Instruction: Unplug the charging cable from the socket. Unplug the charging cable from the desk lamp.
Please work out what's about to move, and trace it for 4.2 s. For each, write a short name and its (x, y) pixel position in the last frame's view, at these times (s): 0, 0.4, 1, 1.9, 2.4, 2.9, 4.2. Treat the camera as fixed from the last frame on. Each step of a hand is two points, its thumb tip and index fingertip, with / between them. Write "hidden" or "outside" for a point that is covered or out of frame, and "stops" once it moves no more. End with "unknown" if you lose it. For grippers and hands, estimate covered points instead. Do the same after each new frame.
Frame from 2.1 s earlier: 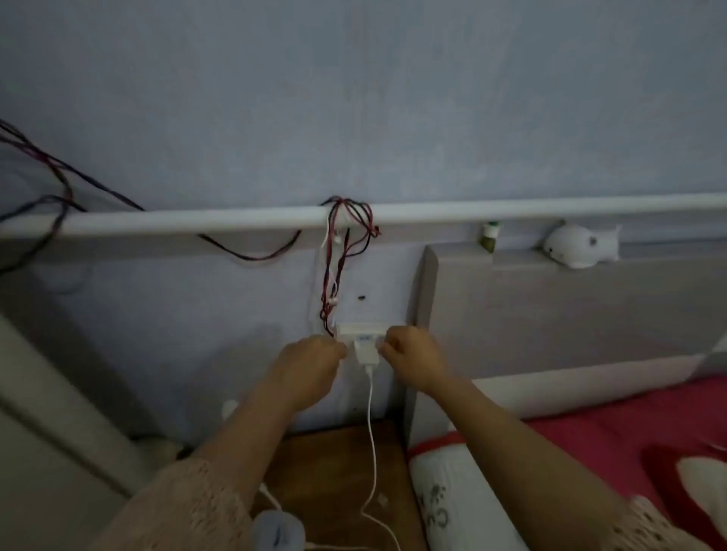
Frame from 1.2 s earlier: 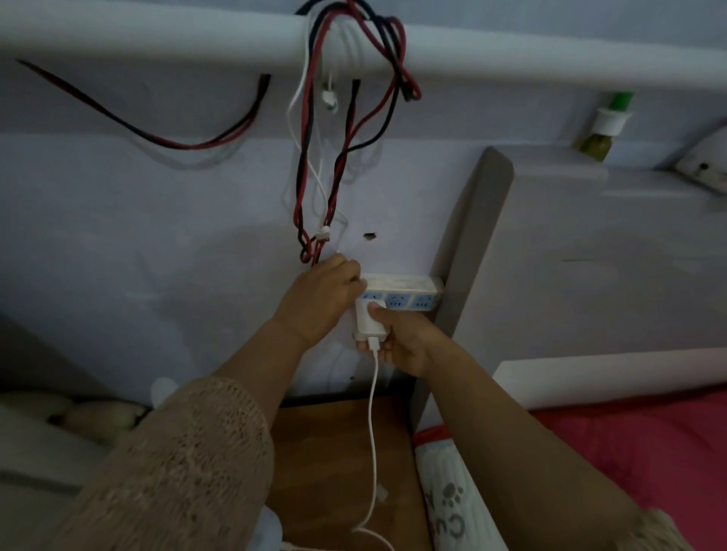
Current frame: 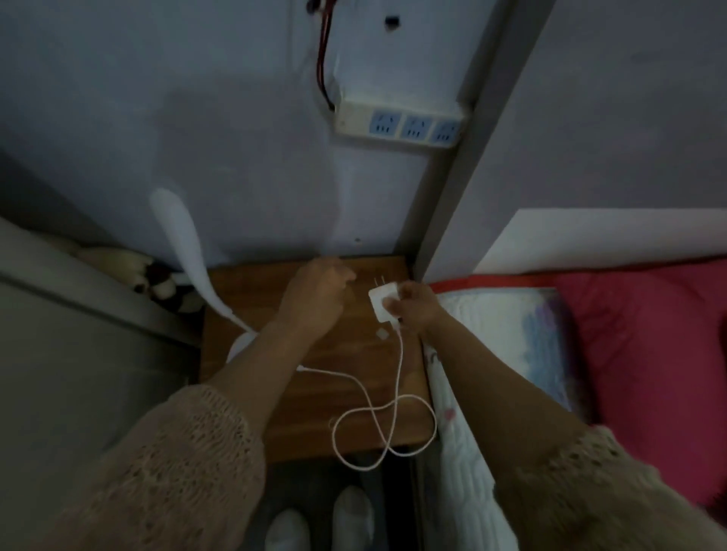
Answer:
white charger plug: (385, 302) (360, 342) (364, 337) stops
white charging cable: (384, 426) (377, 443) (363, 459) (369, 457) (367, 456) (376, 452) (378, 444)
left hand: (334, 282)/(352, 275) (320, 341)/(335, 340) (274, 385)/(281, 385) (274, 352)/(268, 336) (273, 353)/(267, 335) (271, 353)/(264, 336) (362, 352)/(358, 354)
right hand: (386, 303)/(390, 300) (359, 341)/(364, 328) (313, 368)/(312, 370) (292, 364)/(295, 361) (289, 364)/(299, 374) (313, 347)/(321, 348) (365, 411)/(386, 403)

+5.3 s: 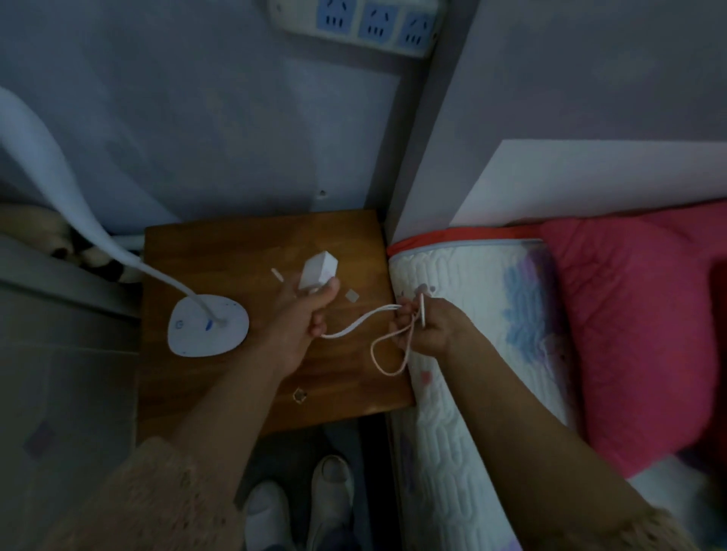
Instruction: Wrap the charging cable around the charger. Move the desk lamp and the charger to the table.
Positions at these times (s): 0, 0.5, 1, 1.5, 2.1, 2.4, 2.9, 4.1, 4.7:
white charger plug: (318, 272) (324, 289) (289, 314) (150, 378) (79, 347) (190, 283) hidden hidden hidden
white charging cable: (381, 322) (348, 317) (310, 326) (202, 401) (147, 392) (225, 381) hidden hidden hidden
white gooseneck desk lamp: (208, 324) (208, 324) (208, 324) (208, 324) (261, 314) (346, 352) outside hidden hidden
left hand: (339, 284)/(329, 274) (356, 340)/(310, 277) (270, 349)/(278, 313) (116, 434)/(132, 383) (88, 373)/(85, 372) (185, 308)/(199, 282) unknown

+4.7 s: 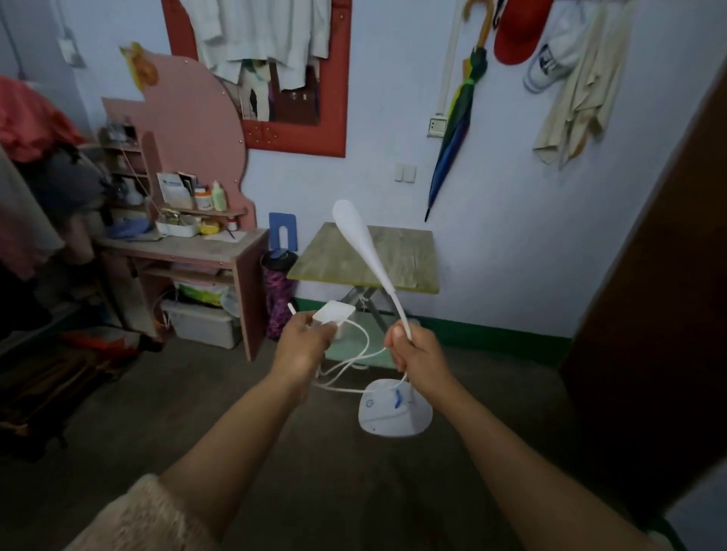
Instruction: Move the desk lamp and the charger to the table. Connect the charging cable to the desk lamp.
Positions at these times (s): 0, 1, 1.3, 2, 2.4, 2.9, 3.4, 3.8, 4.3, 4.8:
white charger plug: (334, 315) (334, 198) (330, 205) (327, 203) (337, 184) (386, 191) (434, 212) (413, 235) (400, 234) (400, 234)
white charging cable: (350, 361) (345, 209) (342, 212) (339, 210) (347, 199) (382, 199) (399, 205) (394, 228) (393, 213) (393, 203)
white gooseneck desk lamp: (395, 407) (363, 237) (356, 240) stops
left hand: (332, 324)/(330, 321) (335, 196)/(333, 195) (332, 201)/(329, 203) (328, 199)/(326, 202) (332, 184)/(336, 181) (371, 182)/(377, 178) (382, 162)/(379, 152) (375, 171)/(376, 172) (380, 184)/(387, 182) (391, 184)/(389, 185)
right hand: (395, 327)/(388, 347) (368, 203)/(362, 205) (360, 210)/(354, 211) (351, 213)/(356, 209) (362, 199)/(365, 197) (387, 187)/(384, 194) (433, 206)/(433, 213) (414, 227)/(415, 233) (403, 223)/(403, 225) (394, 175)/(392, 176)

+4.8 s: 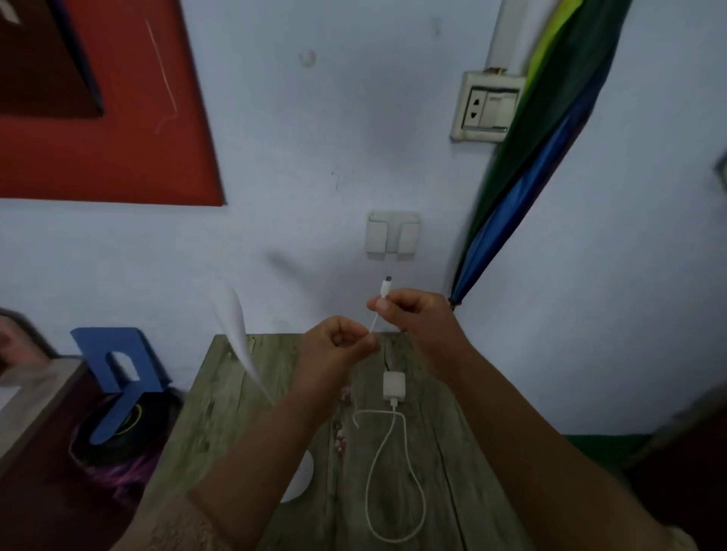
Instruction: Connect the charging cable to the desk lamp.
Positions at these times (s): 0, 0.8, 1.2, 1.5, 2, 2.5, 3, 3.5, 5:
white charging cable: (392, 432) outside outside (454, 485) (485, 480) (469, 474) (457, 467) (455, 468) (458, 457)
white gooseneck desk lamp: (298, 475) (298, 475) (298, 475) (298, 475) (281, 467) (281, 455) (276, 454) (274, 454) (254, 456)
left hand: (374, 340)/(367, 338) (318, 379)/(318, 367) (296, 433)/(297, 430) (276, 470)/(275, 464) (295, 464)/(295, 457) (273, 445)/(282, 430) (267, 445)/(277, 429) (268, 446)/(278, 436) (270, 453)/(276, 439)
right hand: (380, 306)/(372, 303) (342, 389)/(351, 395) (325, 441)/(330, 446) (327, 466)/(329, 470) (332, 466)/(334, 471) (313, 451)/(321, 457) (306, 449)/(310, 454) (301, 452)/(309, 458) (300, 461)/(298, 459)

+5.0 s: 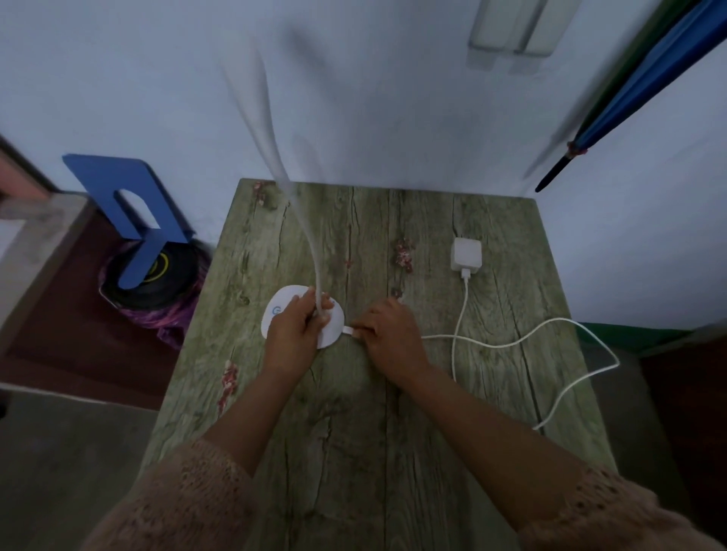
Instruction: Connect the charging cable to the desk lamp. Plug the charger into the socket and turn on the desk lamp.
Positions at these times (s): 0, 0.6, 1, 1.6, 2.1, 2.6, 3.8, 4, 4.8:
white charger plug: (466, 255) (466, 255) (466, 255) (474, 234) (681, 89) outside outside outside outside
white charging cable: (562, 341) (494, 403) (481, 400) (456, 337) (522, 314) (550, 318) (615, 34) outside outside
left hand: (322, 315)/(329, 300) (405, 338)/(399, 353) (457, 337)/(457, 330) (443, 328)/(452, 327) (476, 320)/(469, 313) (563, 188)/(554, 202) outside outside outside
right hand: (357, 326)/(354, 323) (490, 334)/(483, 331) (526, 333)/(516, 332) (461, 244)/(463, 245) (645, 104)/(680, 93) outside outside outside outside

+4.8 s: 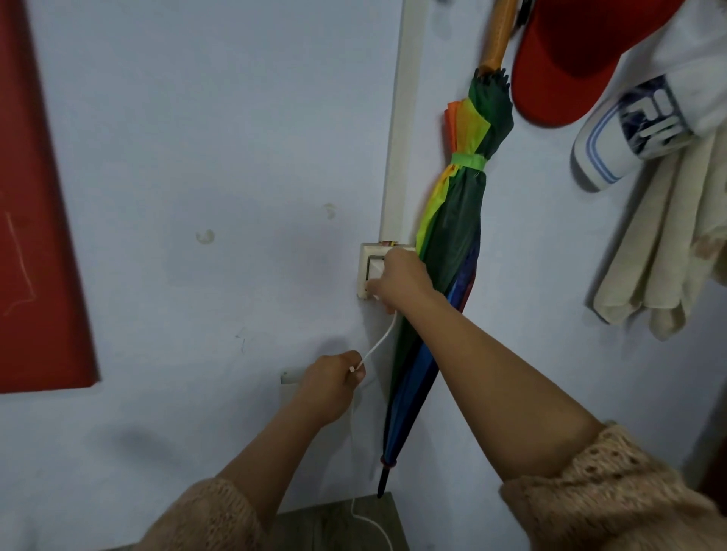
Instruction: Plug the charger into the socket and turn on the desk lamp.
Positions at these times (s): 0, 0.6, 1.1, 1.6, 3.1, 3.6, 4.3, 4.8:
white charging cable: (357, 375) (340, 367) (316, 422) (336, 423) (337, 521) stops
left hand: (357, 369)/(356, 378) (328, 380)/(325, 391) (311, 356)/(309, 369) (332, 365)/(330, 370) outside outside outside outside
right hand: (371, 283)/(380, 278) (414, 309)/(394, 338) (316, 448)/(310, 459) (341, 436)/(330, 442) outside outside outside outside

